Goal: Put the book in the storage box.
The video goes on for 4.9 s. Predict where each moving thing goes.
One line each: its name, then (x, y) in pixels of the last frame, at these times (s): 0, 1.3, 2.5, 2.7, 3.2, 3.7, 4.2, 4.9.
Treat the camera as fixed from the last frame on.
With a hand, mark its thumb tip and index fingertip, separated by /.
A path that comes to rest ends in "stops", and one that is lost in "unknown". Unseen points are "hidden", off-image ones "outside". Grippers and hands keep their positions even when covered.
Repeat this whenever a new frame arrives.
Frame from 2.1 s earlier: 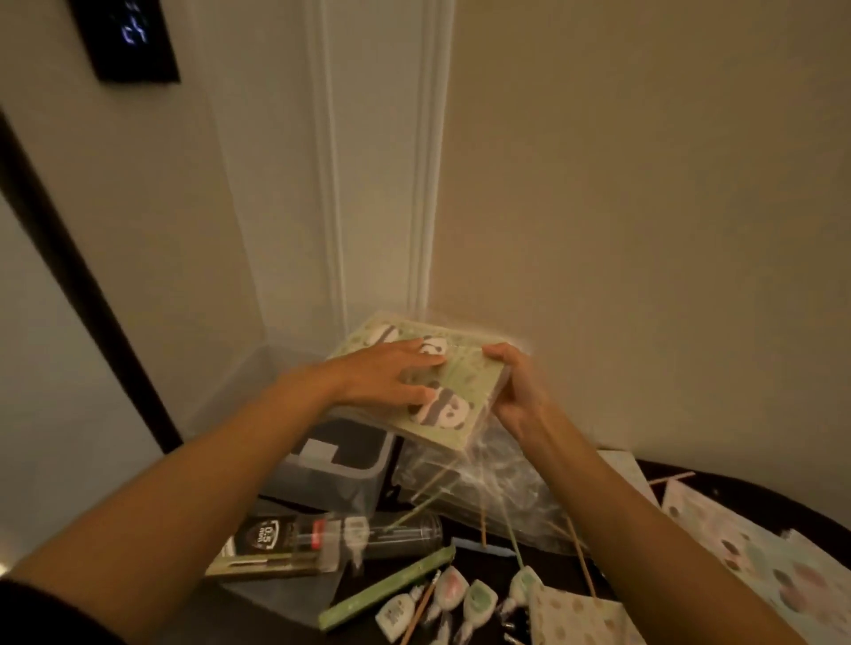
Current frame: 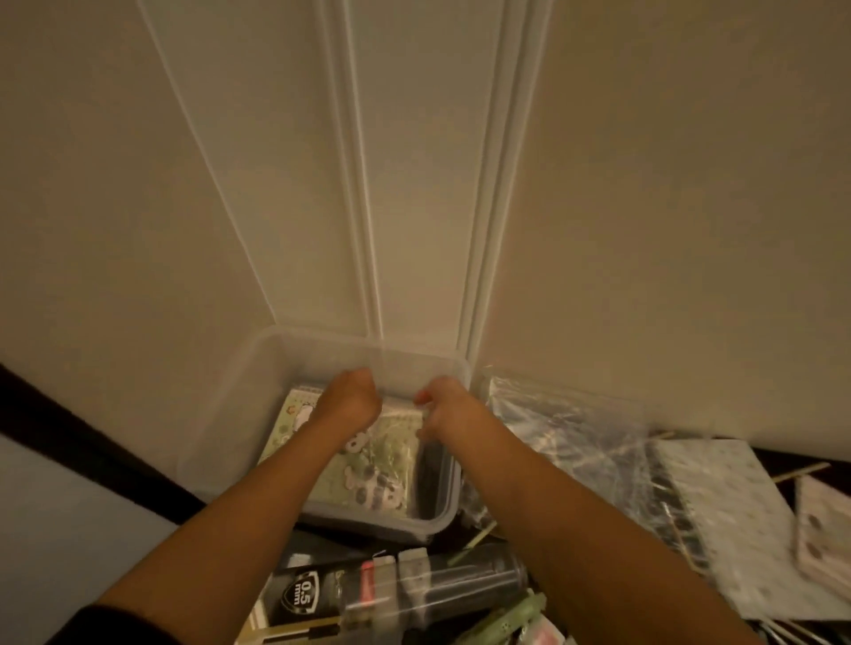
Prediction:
clear plastic bag: (565, 452) (604, 461) outside outside outside outside outside outside
left hand: (370, 385)/(367, 388) (631, 542)/(622, 513) outside outside outside outside outside outside
right hand: (425, 398)/(419, 386) (681, 534)/(677, 544) outside outside outside outside outside outside

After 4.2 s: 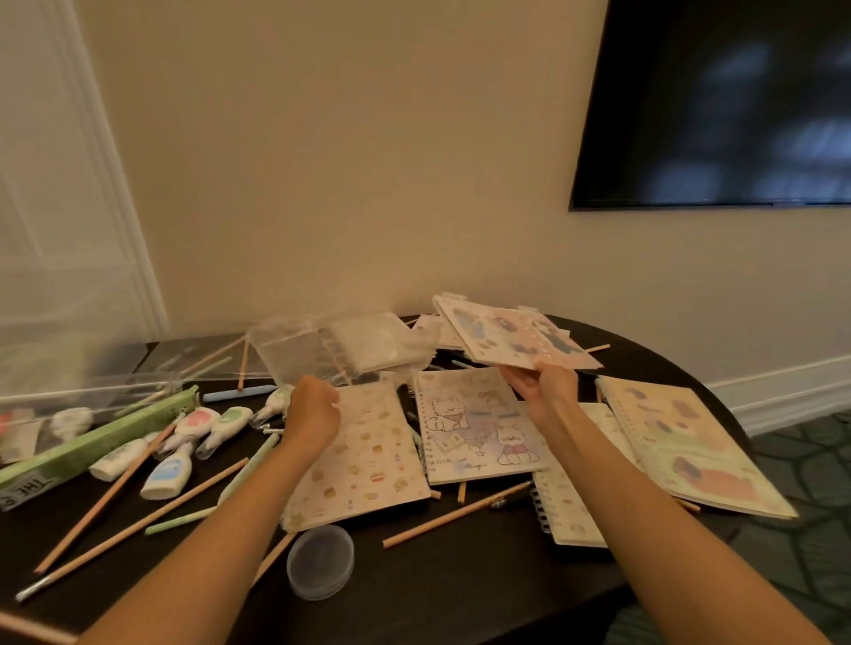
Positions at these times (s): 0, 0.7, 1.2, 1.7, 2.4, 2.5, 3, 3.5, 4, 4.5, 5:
clear plastic bag: (379, 419) (375, 423) (375, 423) (371, 422) (386, 394) (385, 395) (391, 391) (387, 335) (406, 333) (392, 383) (382, 406)
pink cartoon 'cutie' notebook: (512, 335) (408, 336) (436, 360) (412, 395) (397, 381) (397, 385) (404, 386) (400, 337) (397, 323) (358, 368) (354, 399)
left hand: (317, 402)/(331, 396) (332, 356)/(335, 335) (324, 385)/(315, 361) (296, 384)/(304, 389) (338, 382)/(342, 386) (342, 387)/(345, 390) (359, 386)/(364, 387) (383, 367)/(379, 376) (376, 357)/(371, 364) (336, 425)/(352, 386) (331, 416)/(322, 407)
right hand: (531, 364)/(535, 344) (472, 352)/(466, 337) (490, 370)/(488, 368) (470, 386)/(466, 387) (427, 386)/(426, 378) (434, 397)/(429, 394) (434, 406)/(424, 384) (417, 375)/(405, 367) (399, 373)/(399, 352) (374, 421)/(374, 400) (427, 418)/(416, 423)

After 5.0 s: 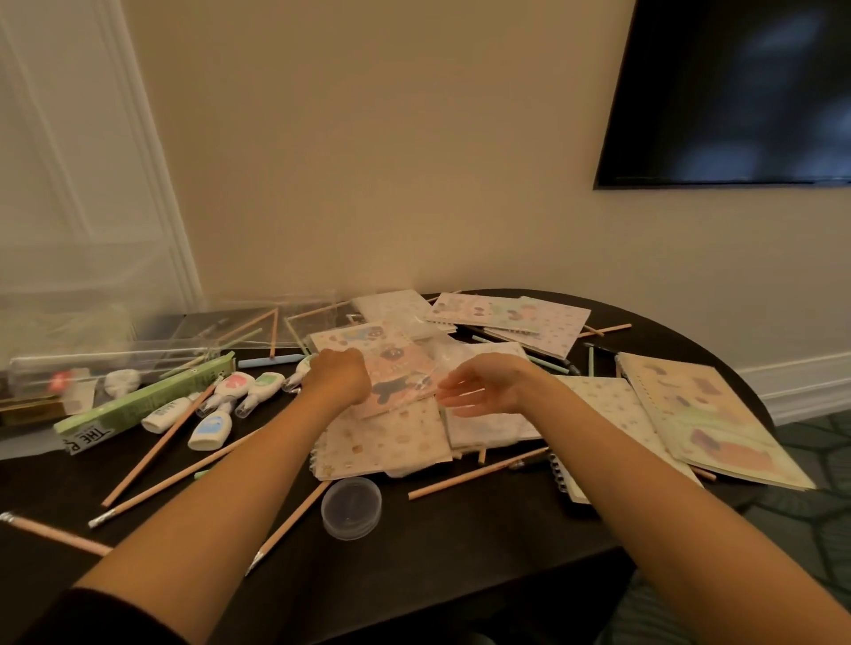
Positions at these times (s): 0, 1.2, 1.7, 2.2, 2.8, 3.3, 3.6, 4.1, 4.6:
clear plastic bag: (406, 375) (414, 386) (414, 386) (414, 386) (414, 386) (389, 379) (392, 364) (408, 350) (400, 356)
pink cartoon 'cutie' notebook: (379, 368) (379, 375) (379, 375) (379, 375) (379, 375) (379, 375) (366, 349) (348, 345) hidden
pastel puppy notebook: (489, 311) (502, 265) (456, 251) (410, 243) (457, 317) (515, 382) (519, 407) (469, 375) (417, 362)
left hand: (359, 381)/(350, 373) (454, 303)/(440, 299) (433, 296)/(422, 284) (372, 205)/(375, 207) (376, 264)/(392, 241) (413, 420)/(402, 367) (392, 362)/(379, 377) (381, 356)/(383, 360) (412, 342)/(413, 311)
right hand: (450, 384)/(439, 389) (534, 309)/(536, 302) (492, 318)/(493, 301) (473, 262)/(543, 217) (497, 322)/(494, 293) (558, 377)/(554, 368) (564, 390)/(558, 375) (492, 378)/(509, 359) (456, 400)/(449, 379)

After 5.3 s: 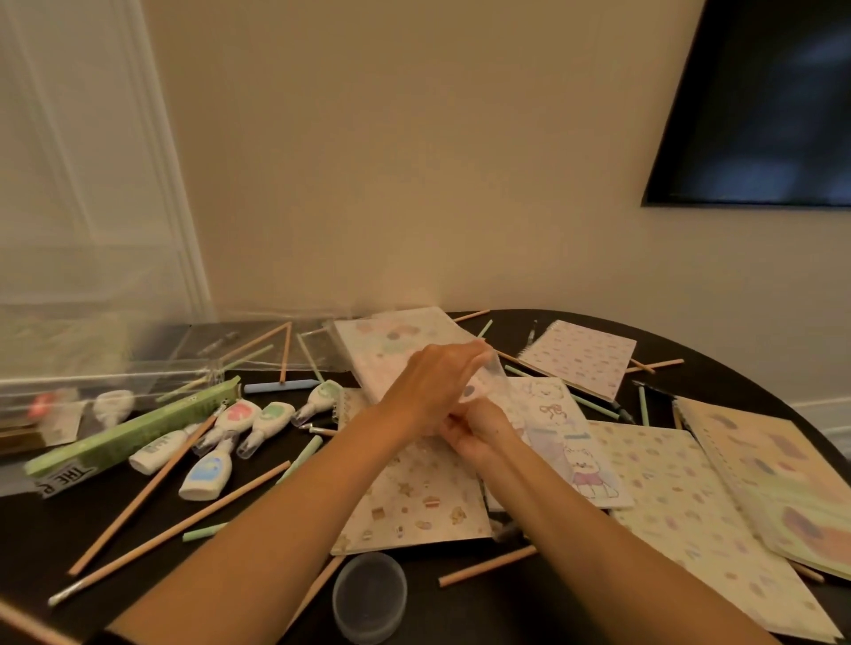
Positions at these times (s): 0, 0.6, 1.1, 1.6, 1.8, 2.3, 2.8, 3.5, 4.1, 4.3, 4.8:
clear plastic bag: (419, 359) (420, 388) (422, 381) (429, 373) (434, 365) (427, 379) (436, 398) (444, 409) (444, 409) (444, 409) (424, 409)
pastel puppy notebook: (410, 352) (414, 385) (417, 383) (427, 370) (426, 361) (416, 377) (423, 392) (427, 398) (427, 398) (427, 398) (424, 412)
white cat spiral notebook: (552, 442) (552, 442) (552, 442) (552, 442) (552, 442) (552, 442) (552, 442) (556, 422) (583, 347) (537, 341) (525, 365)
left hand: (472, 370)/(485, 359) (450, 372)/(450, 384) (428, 408)/(431, 377) (429, 383)/(427, 372) (420, 378)/(424, 358) (422, 408)/(401, 394) (470, 405)/(468, 353) (471, 430)/(472, 371) (529, 337)/(521, 342) (463, 341)/(458, 319) (398, 347)/(406, 345)
right hand: (443, 407)/(435, 396) (454, 420)/(455, 422) (485, 431)/(478, 419) (454, 417)/(441, 414) (445, 404)/(443, 388) (461, 430)/(447, 421) (531, 394)/(520, 393) (589, 415)/(585, 405) (576, 391)/(577, 367) (563, 382)/(570, 353) (592, 373)/(590, 354)

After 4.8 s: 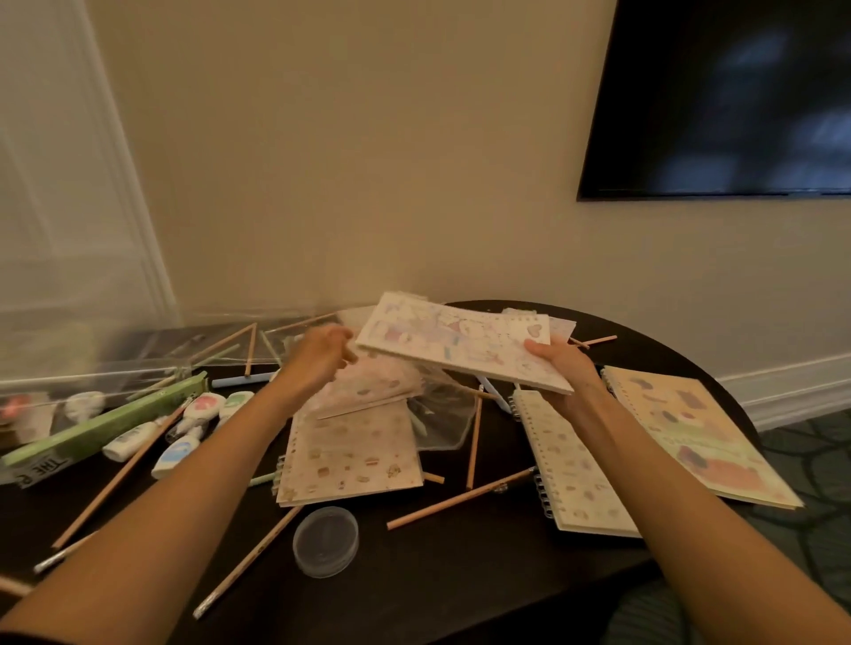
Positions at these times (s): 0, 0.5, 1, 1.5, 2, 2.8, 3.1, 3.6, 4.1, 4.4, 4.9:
clear plastic bag: (366, 379) (367, 363) (367, 359) (368, 365) (361, 349) (369, 362) (377, 366) (365, 383) stops
pastel puppy notebook: (366, 382) (368, 363) (347, 351) hidden hidden hidden hidden hidden hidden hidden hidden
white cat spiral notebook: (459, 342) (468, 403) (449, 381) (399, 381) (368, 355) (361, 360) (365, 359) (366, 369) stops
orange and green capybara notebook: (694, 434) (694, 434) (694, 434) (694, 434) (694, 434) (694, 434) (694, 434) (694, 434) (695, 430) (669, 384) (516, 344)
left hand: (348, 333)/(357, 333) (342, 353)/(343, 363) (336, 381)/(344, 369) (344, 384)/(352, 379) (405, 338)/(411, 323) (406, 360)/(407, 366) (403, 390)/(433, 382) (604, 401)/(601, 404) (661, 431)/(652, 422) (630, 385)/(635, 373) (486, 360)/(476, 351)
right hand: (518, 346)/(519, 331) (522, 386)/(525, 368) (523, 366)/(530, 359) (423, 403)/(428, 380) (401, 391)/(405, 363) (393, 406)/(378, 411) (459, 402)/(444, 405) (696, 410)/(694, 401) (734, 449)/(744, 451) (712, 399)/(707, 413) (532, 369)/(534, 337)

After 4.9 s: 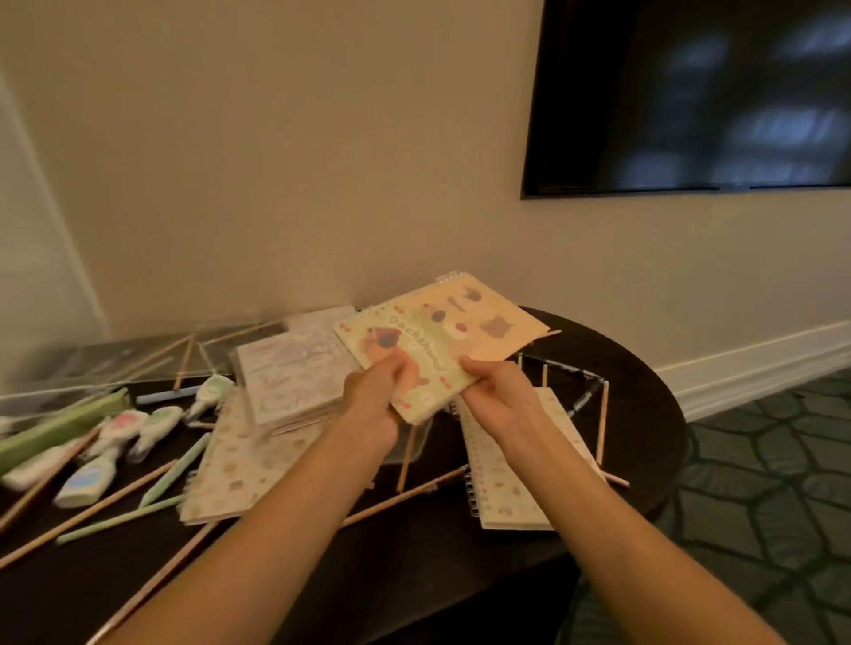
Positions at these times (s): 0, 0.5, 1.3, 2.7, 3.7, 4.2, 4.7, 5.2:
orange and green capybara notebook: (439, 343) (369, 372) (395, 401) (313, 397) (287, 357) (269, 364) (274, 372) (267, 373)
left hand: (410, 361)/(402, 352) (301, 342)/(325, 341) (253, 389)/(262, 392) (295, 403)/(289, 371) (338, 361)/(320, 380) (309, 373)/(305, 388) (267, 427)/(284, 434) (221, 463)/(251, 446)
right hand: (455, 367)/(460, 335) (435, 358)/(432, 363) (457, 389)/(465, 370) (337, 428)/(337, 422) (330, 384)/(321, 371) (303, 388)/(287, 419) (397, 393)/(343, 352) (362, 408)/(343, 397)

